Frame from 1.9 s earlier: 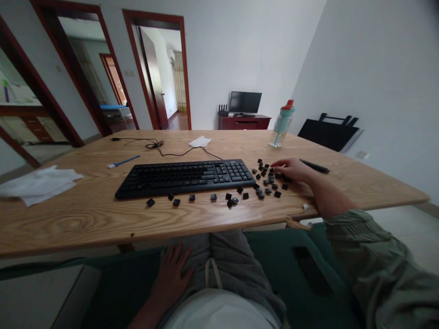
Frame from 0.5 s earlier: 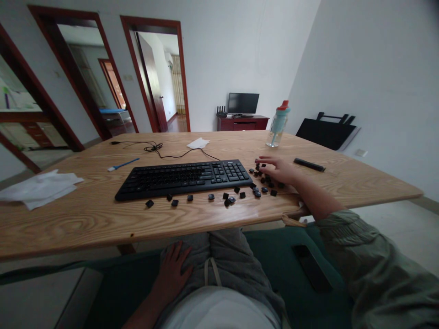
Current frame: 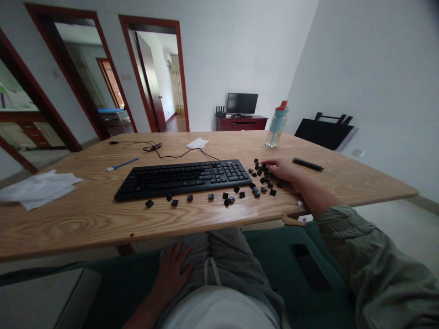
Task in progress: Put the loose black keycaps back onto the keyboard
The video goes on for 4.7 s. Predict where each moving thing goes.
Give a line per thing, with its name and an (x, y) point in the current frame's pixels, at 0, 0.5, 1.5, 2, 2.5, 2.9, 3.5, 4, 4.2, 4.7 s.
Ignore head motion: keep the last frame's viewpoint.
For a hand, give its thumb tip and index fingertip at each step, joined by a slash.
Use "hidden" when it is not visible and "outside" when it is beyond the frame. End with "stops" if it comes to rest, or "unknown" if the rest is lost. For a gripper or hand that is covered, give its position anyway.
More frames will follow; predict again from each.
black keycap: (266, 166) (268, 159) (284, 185) stops
black keycap: hidden hidden hidden hidden hidden (255, 173) (254, 172) (245, 196) (252, 202) (252, 204)
right hand: (268, 168)/(261, 165) (263, 162)/(265, 155) (280, 188)/(288, 191) (282, 193)/(283, 193) (286, 185)/(286, 186) (258, 176)/(255, 174) (256, 171)/(251, 174) (244, 198)/(245, 195) (252, 203)/(251, 201) (255, 210)/(253, 207)

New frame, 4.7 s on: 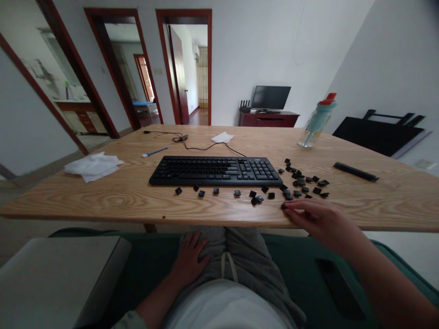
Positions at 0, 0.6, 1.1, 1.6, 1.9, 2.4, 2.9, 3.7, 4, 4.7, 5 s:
black keycap: (195, 187) (195, 187) (195, 187) (200, 187) (203, 188) (193, 191) (197, 182) (215, 165) (238, 154) (240, 159) (239, 158)
left hand: (207, 257)/(207, 240) (189, 233)/(202, 227) (191, 187)/(193, 188) (197, 188)/(198, 189) (201, 186)/(199, 190) (194, 193)/(197, 193) (202, 187)/(197, 182) (223, 169)/(212, 167) (241, 156)/(237, 155) (239, 162)/(240, 164) (240, 162)/(241, 161)
right hand: (288, 213)/(284, 210) (294, 215)/(287, 202) (244, 266)/(239, 269) (239, 260)/(238, 269) (240, 259)/(237, 265) (240, 258)/(238, 265) (240, 258)/(238, 265) (241, 257)/(237, 259) (242, 258)/(237, 256) stops

